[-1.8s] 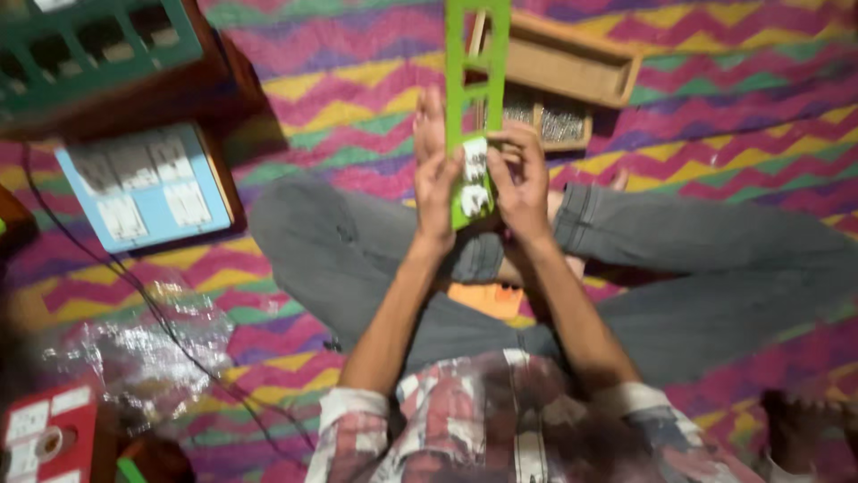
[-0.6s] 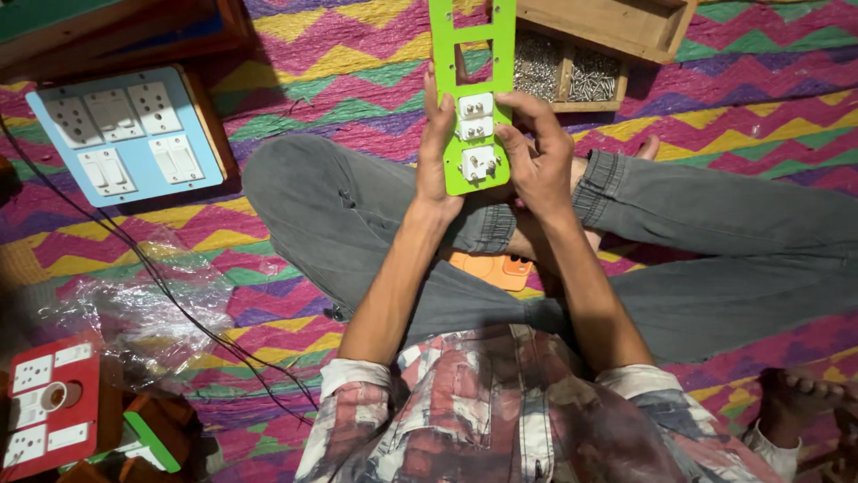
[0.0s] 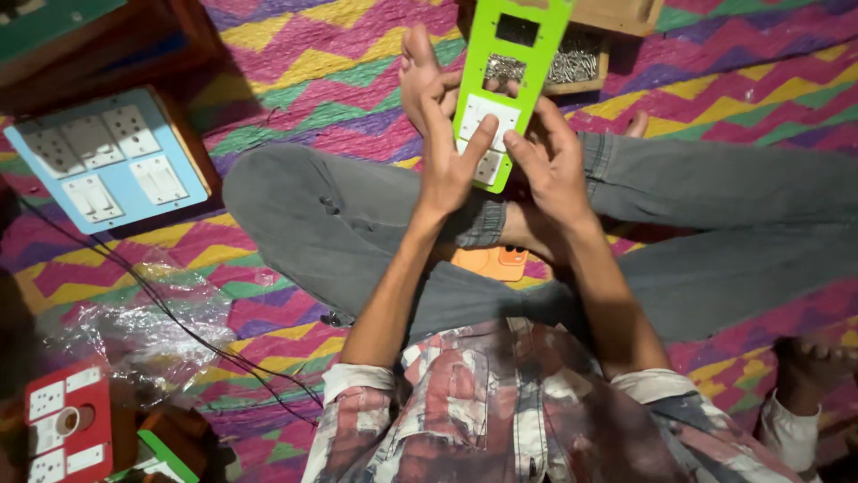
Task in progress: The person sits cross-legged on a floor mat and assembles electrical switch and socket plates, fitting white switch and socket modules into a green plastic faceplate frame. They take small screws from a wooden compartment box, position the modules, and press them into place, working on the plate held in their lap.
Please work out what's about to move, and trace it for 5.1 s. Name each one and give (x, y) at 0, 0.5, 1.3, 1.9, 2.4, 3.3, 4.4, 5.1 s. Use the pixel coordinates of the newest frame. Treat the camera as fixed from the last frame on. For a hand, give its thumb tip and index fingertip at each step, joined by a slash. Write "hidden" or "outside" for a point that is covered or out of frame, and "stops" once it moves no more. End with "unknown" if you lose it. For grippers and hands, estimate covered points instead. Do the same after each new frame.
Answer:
green plastic faceplate: (507, 78) (482, 70) (484, 61) (501, 80) (506, 82) (513, 74) (397, 73) (488, 82)
left hand: (488, 120)/(456, 70) (498, 94)/(492, 73) (504, 84)/(495, 61) (516, 106)/(506, 78) (521, 113)/(501, 71) (525, 119)/(449, 65) (386, 91)/(434, 45) (459, 86)/(507, 58)
right hand: (505, 134)/(514, 86) (589, 66)/(596, 56) (620, 28)/(621, 16) (545, 122)/(546, 107) (539, 118)/(546, 108) (552, 169)/(549, 150) (542, 77)/(549, 45) (544, 51)/(552, 52)

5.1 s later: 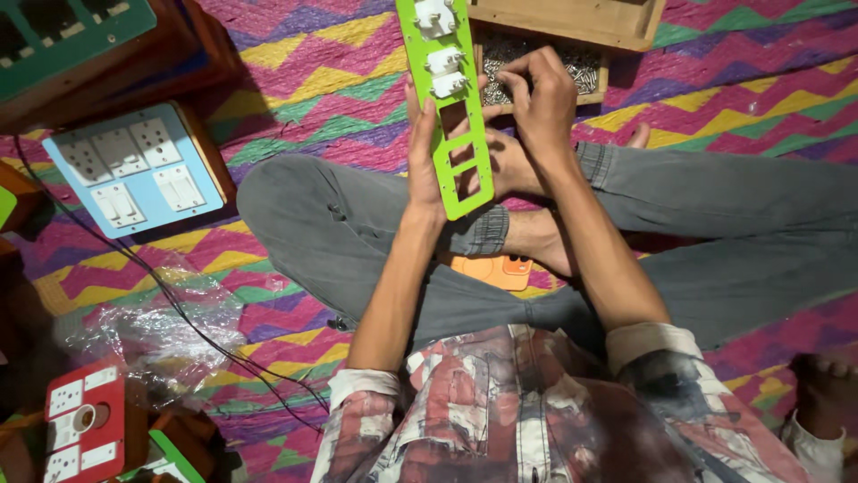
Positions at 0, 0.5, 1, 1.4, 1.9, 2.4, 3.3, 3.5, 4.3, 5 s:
green plastic faceplate: (450, 97) (460, 100) (466, 104) (469, 106) (470, 108) (464, 109) (462, 110) (463, 108) (493, 89) (499, 109)
left hand: (423, 101)/(469, 77) (430, 106)/(488, 99) (437, 105)/(488, 111) (438, 106)/(481, 107) (436, 112)/(478, 89) (431, 112)/(469, 82) (430, 113)/(462, 82) (432, 113)/(465, 83) (420, 148)/(451, 81) (486, 142)/(448, 81)
right hand: (507, 70)/(514, 70) (519, 104)/(520, 91) (493, 93)/(494, 83) (488, 97)/(491, 84) (485, 116)/(501, 89) (485, 118)/(509, 103) (482, 120)/(504, 116) (484, 124)/(498, 102) (509, 131)/(522, 86) (535, 126)/(540, 84)

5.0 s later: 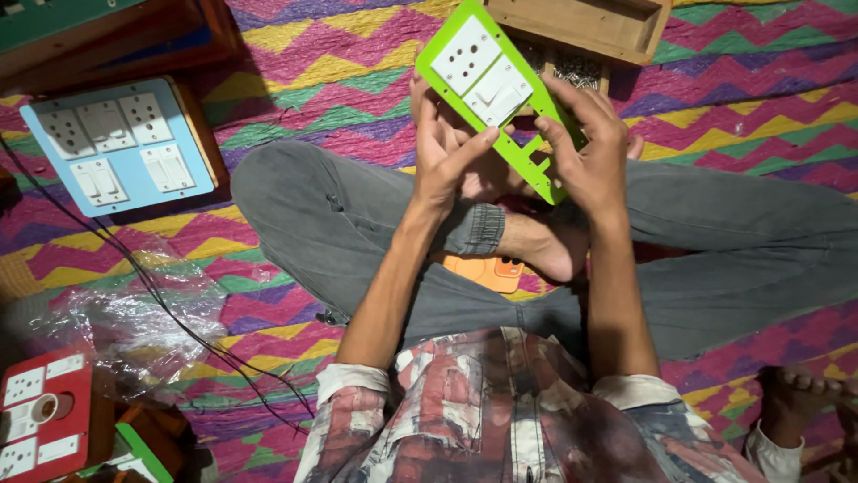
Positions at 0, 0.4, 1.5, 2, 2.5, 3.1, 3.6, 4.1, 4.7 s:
green plastic faceplate: (504, 102) (487, 126) (479, 104) (477, 105) (472, 121) (471, 113) (472, 114) (473, 117) (476, 122)
white socket module: hidden hidden hidden (504, 120) (492, 131) (485, 120) (486, 121) (493, 127) (500, 131)
left hand: (489, 135)/(453, 70) (490, 130)/(454, 74) (483, 96)/(476, 82) (472, 106)/(455, 73) (483, 138)/(425, 57) (476, 127)/(424, 55) (479, 127)/(426, 55) (485, 129)/(425, 55) (493, 131)/(425, 56)
right hand: (539, 122)/(547, 79) (585, 89)/(585, 75) unknown

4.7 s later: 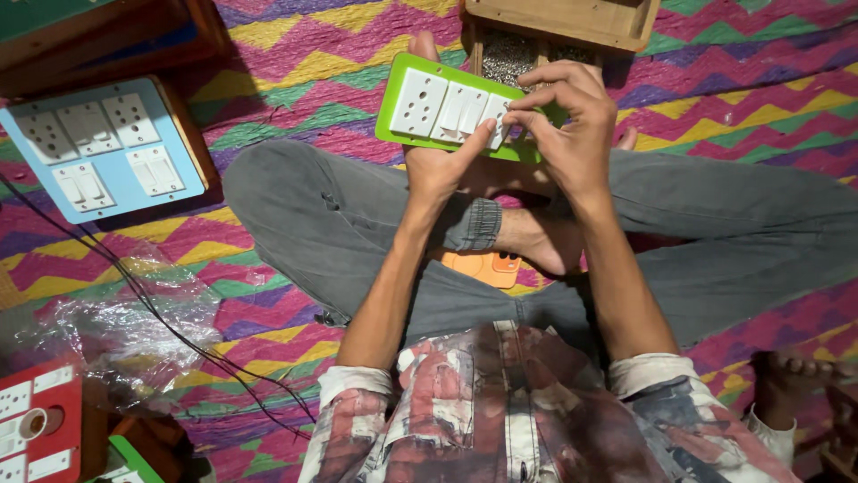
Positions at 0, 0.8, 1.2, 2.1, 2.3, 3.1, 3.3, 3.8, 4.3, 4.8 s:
green plastic faceplate: (475, 113) (480, 117) (478, 115) (579, 174) (542, 114) (460, 86) (459, 85) (465, 90) (469, 94) (471, 95)
white socket module: (497, 121) (504, 130) (497, 126) (568, 177) (532, 112) (459, 74) (458, 74) (465, 81) (469, 83) (471, 87)
left hand: (491, 121)/(425, 50) (496, 132)/(480, 93) (488, 135)/(439, 68) (536, 215)/(567, 155) (527, 170)/(510, 106) (401, 99)/(466, 62) (401, 95)/(465, 64) (427, 98)/(476, 74) (434, 100)/(472, 75) (433, 101)/(480, 80)
right hand: (513, 113)/(520, 102) (509, 122)/(518, 113) (544, 116)/(552, 101) (661, 101)/(657, 159) (726, 47)/(658, 72) (507, 73)/(512, 65) (520, 75)/(523, 68) (511, 94)/(517, 77) (494, 91)/(497, 75) (493, 94)/(508, 81)

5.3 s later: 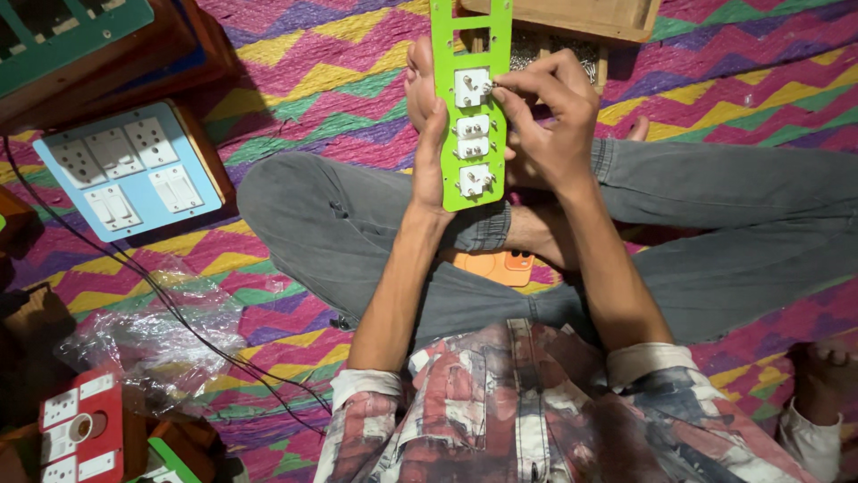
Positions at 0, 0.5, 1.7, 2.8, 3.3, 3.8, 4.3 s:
small metal nut: (492, 85) (493, 92) (495, 90) (497, 87) (501, 89) (514, 81) (509, 86)
left hand: (435, 108)/(476, 79) (436, 108)/(480, 82) (438, 107)/(478, 80) (440, 107)/(489, 98) (446, 103)/(494, 101) (438, 104)/(481, 77) (440, 105)/(477, 79)
right hand: (499, 92)/(504, 78) (497, 96)/(509, 81) (497, 97)/(507, 84) (502, 95)/(507, 82) (507, 92)/(512, 86) (523, 89)/(521, 77) (517, 95)/(519, 77)

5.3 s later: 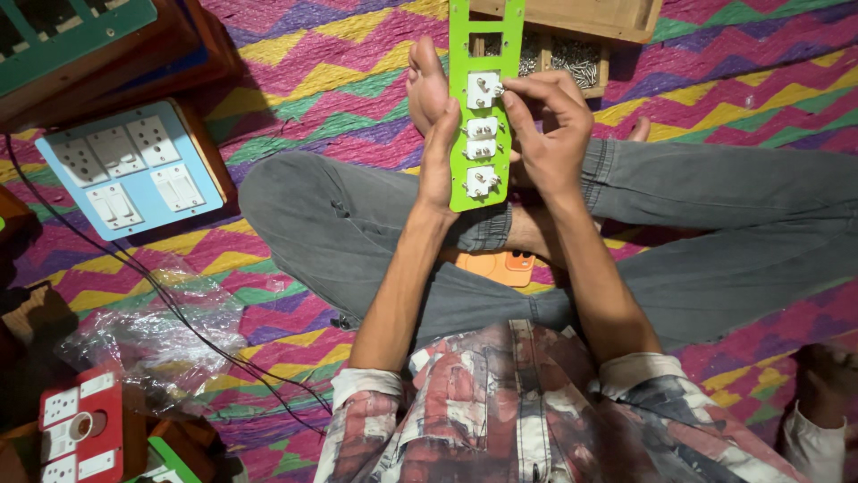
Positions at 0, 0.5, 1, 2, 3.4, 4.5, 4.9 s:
right hand: (507, 97)/(511, 80) (503, 99)/(509, 85) (505, 100)/(514, 84) (510, 101)/(520, 86) (513, 101)/(519, 88) (517, 102)/(521, 90) (512, 102)/(524, 94)

